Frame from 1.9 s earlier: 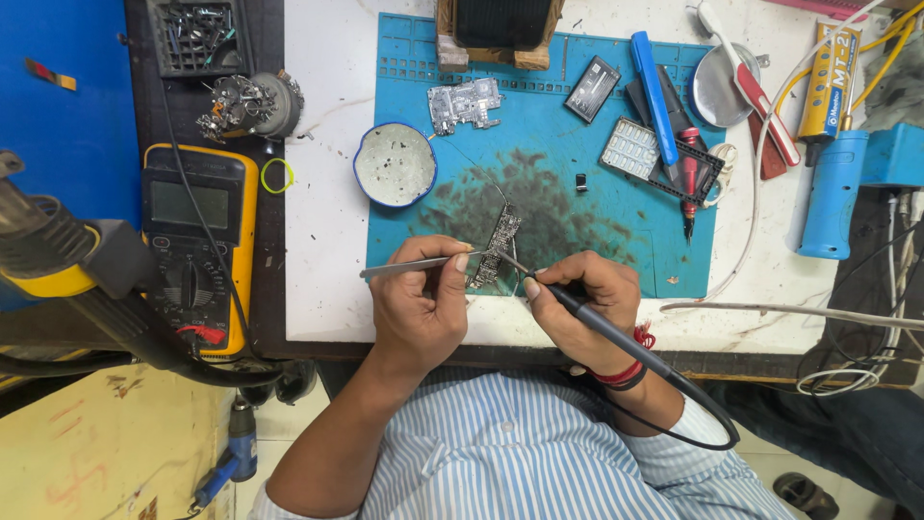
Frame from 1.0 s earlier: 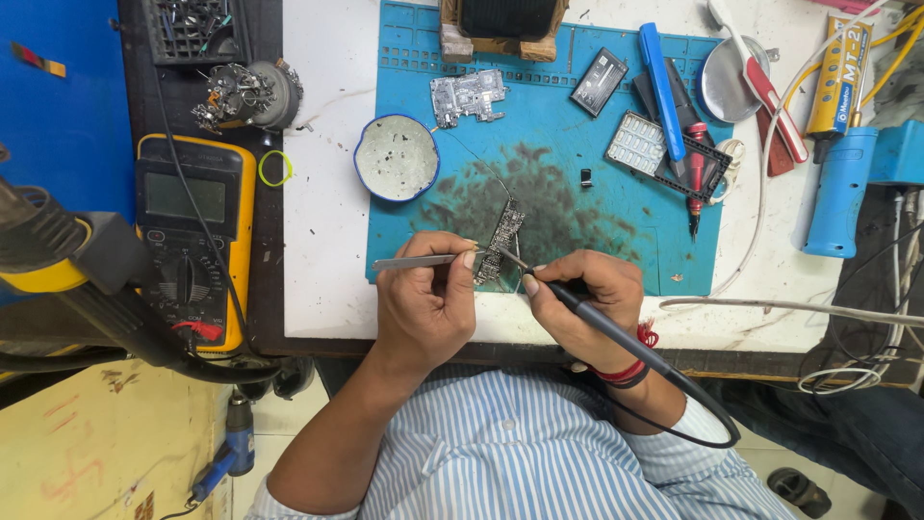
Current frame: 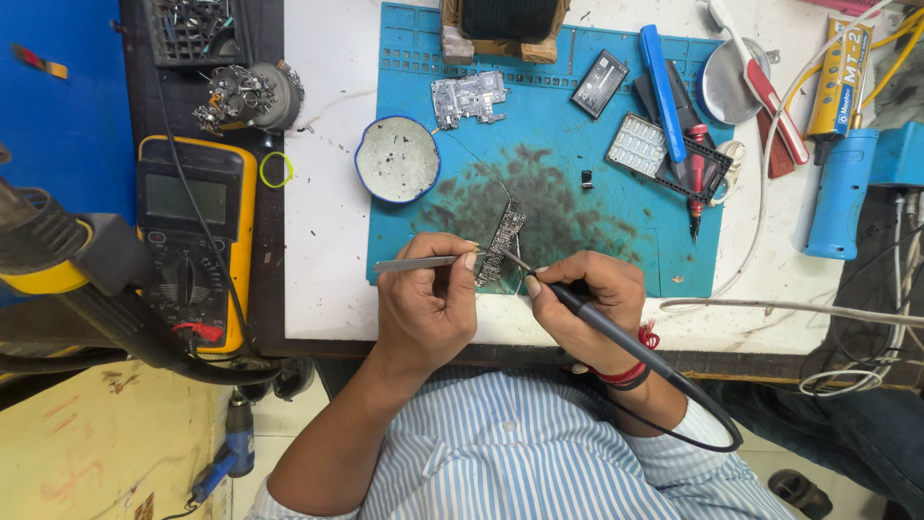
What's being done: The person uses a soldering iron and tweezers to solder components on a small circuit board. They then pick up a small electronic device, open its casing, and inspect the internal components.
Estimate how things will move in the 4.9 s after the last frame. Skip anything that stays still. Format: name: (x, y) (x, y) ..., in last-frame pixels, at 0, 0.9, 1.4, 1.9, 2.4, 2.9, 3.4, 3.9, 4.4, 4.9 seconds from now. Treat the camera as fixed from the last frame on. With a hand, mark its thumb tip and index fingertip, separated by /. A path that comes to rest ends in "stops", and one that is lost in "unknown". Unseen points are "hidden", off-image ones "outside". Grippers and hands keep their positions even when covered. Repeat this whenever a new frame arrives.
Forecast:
black soldering iron: (595, 318) (593, 318) (592, 320) (592, 318) (600, 298) stops
right hand: (533, 281)/(545, 277) (534, 281)/(546, 277) (531, 281)/(542, 275) (531, 281)/(541, 275) (543, 268)/(552, 249) (544, 261)/(550, 266) (541, 263)/(549, 266) (540, 264)/(546, 264) (542, 261)/(548, 265) (536, 266)/(544, 264)

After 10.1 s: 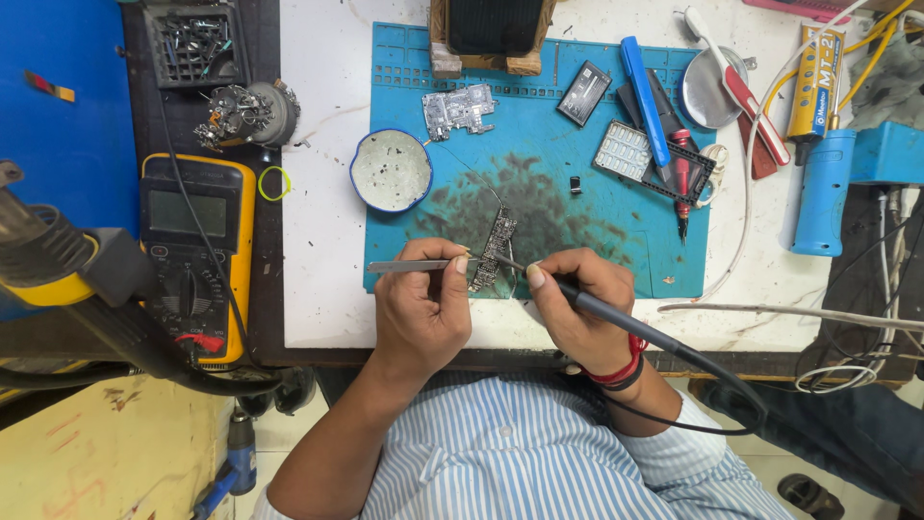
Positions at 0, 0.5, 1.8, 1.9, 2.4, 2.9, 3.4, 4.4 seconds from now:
right hand: (535, 270)/(543, 271) (535, 269)/(543, 270) (536, 267)/(545, 272) (540, 264)/(546, 268) (540, 266)/(545, 269) (538, 267)/(546, 269) (546, 264)/(551, 269) (553, 258)/(555, 255)

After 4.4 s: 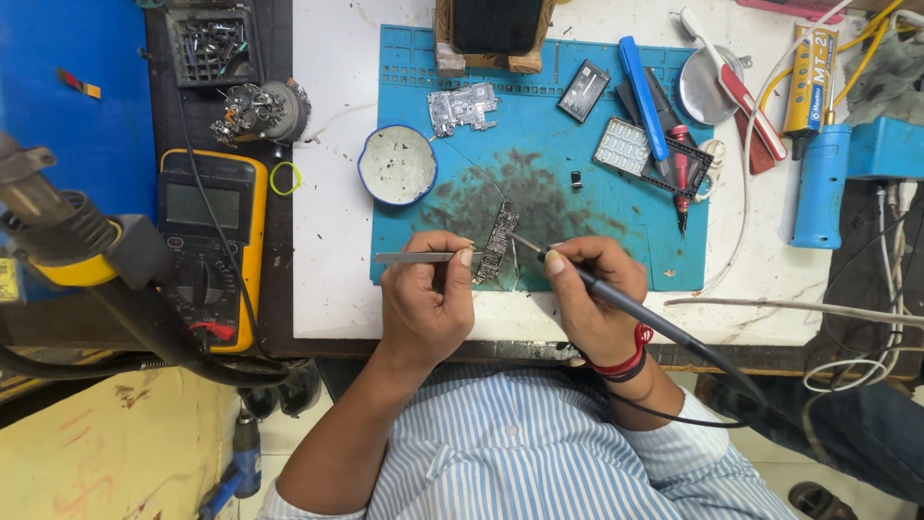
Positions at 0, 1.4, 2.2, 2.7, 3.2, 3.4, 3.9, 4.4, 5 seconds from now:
black soldering iron: (609, 295) (578, 279) (589, 313) (591, 312) (589, 315) (589, 314) (589, 314) (588, 310) (592, 307)
right hand: (555, 254)/(557, 252) (555, 260)/(565, 236) (529, 279)/(543, 278) (529, 278)/(544, 279) (527, 282)/(543, 283) (528, 278)/(544, 280) (527, 280)/(542, 281) (525, 274)/(541, 275) (530, 271)/(544, 270)

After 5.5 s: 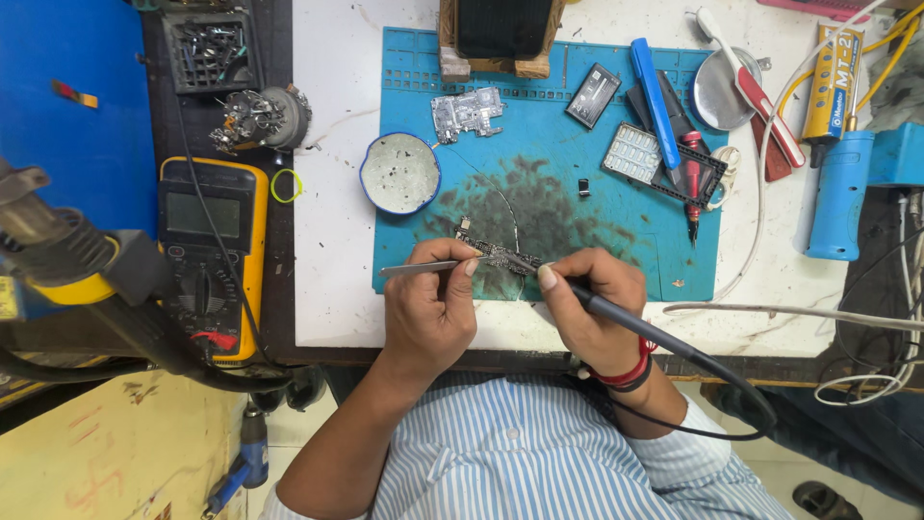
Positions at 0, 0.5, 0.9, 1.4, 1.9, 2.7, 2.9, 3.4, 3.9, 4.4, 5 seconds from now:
black soldering iron: (606, 308) (604, 308) (604, 307) (604, 306) (606, 306) (605, 308) (606, 308) (605, 308) (608, 307) (607, 299) (620, 321)
metal tweezers: (435, 266) (435, 268) (435, 267) (435, 264) (435, 264) (434, 265) (434, 267) (434, 268) (434, 264) (432, 246) (430, 227)
left hand: (468, 258)/(466, 253) (472, 261)/(467, 256) (472, 261)/(467, 256) (470, 258)/(466, 255) (469, 259)/(467, 254) (469, 259)/(467, 255) (469, 260)/(467, 255) (471, 261)/(467, 258) (467, 258)/(466, 255) (463, 245)/(462, 243) (461, 227)/(460, 223)
right hand: (545, 273)/(555, 274) (547, 270)/(557, 277) (548, 270)/(557, 274) (545, 267)/(555, 273) (549, 266)/(559, 272) (546, 268)/(557, 275) (548, 268)/(559, 276) (549, 268)/(560, 276) (548, 264)/(559, 271) (552, 240)/(559, 244) (541, 244)/(556, 230)

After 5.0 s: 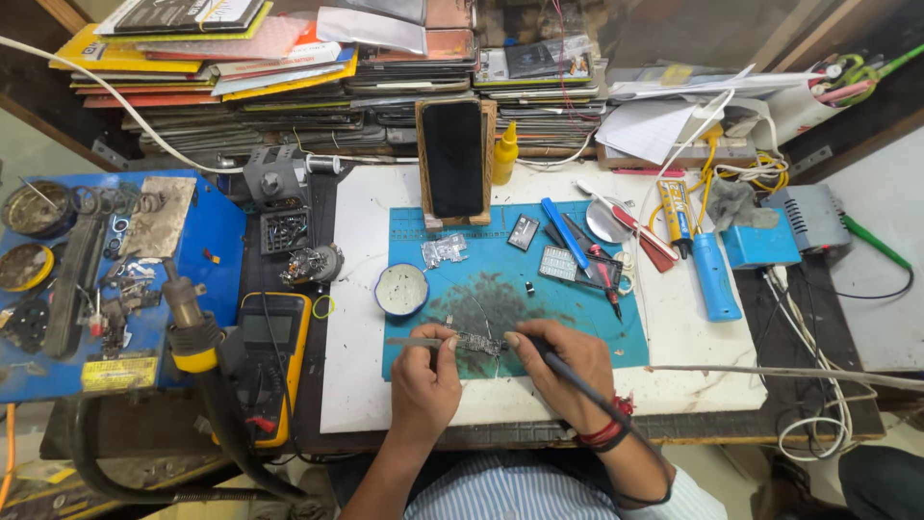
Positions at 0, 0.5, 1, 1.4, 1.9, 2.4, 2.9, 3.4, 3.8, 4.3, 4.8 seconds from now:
black soldering iron: (566, 373) (510, 365) (314, 231) (265, 190) (262, 203) stops
metal tweezers: (427, 342) (410, 347) (348, 465) (399, 486) (388, 347) (438, 276) (437, 279) stops
small circuit board: (479, 344) (473, 328) (471, 324) (470, 321) (468, 318) (516, 279) stops
small black phone body: hidden hidden hidden hidden hidden hidden (661, 190) (466, 317) (470, 373) (470, 358) (493, 372)
white-backed display panel: hidden hidden hidden hidden hidden hidden (616, 167) (444, 274) (451, 346) (452, 339) (480, 339)
left hand: (452, 340)/(451, 338) (435, 341)/(432, 336) (363, 460)/(378, 449) (415, 478)/(426, 478) (383, 340)/(411, 340) (441, 290)/(426, 281) (511, 110)/(493, 143) (452, 303)/(470, 284) (445, 381)/(473, 362) (434, 392)/(471, 354) (465, 385)/(441, 339)
right hand: (512, 340)/(523, 329) (487, 350)/(498, 317) (302, 223)/(304, 199) (291, 189)/(296, 180) (452, 332)/(462, 291) (678, 198)/(668, 134) (702, 179)/(666, 166) (503, 321)/(517, 296) (498, 384)/(511, 338) (479, 371)/(494, 316) (512, 399)/(512, 341)

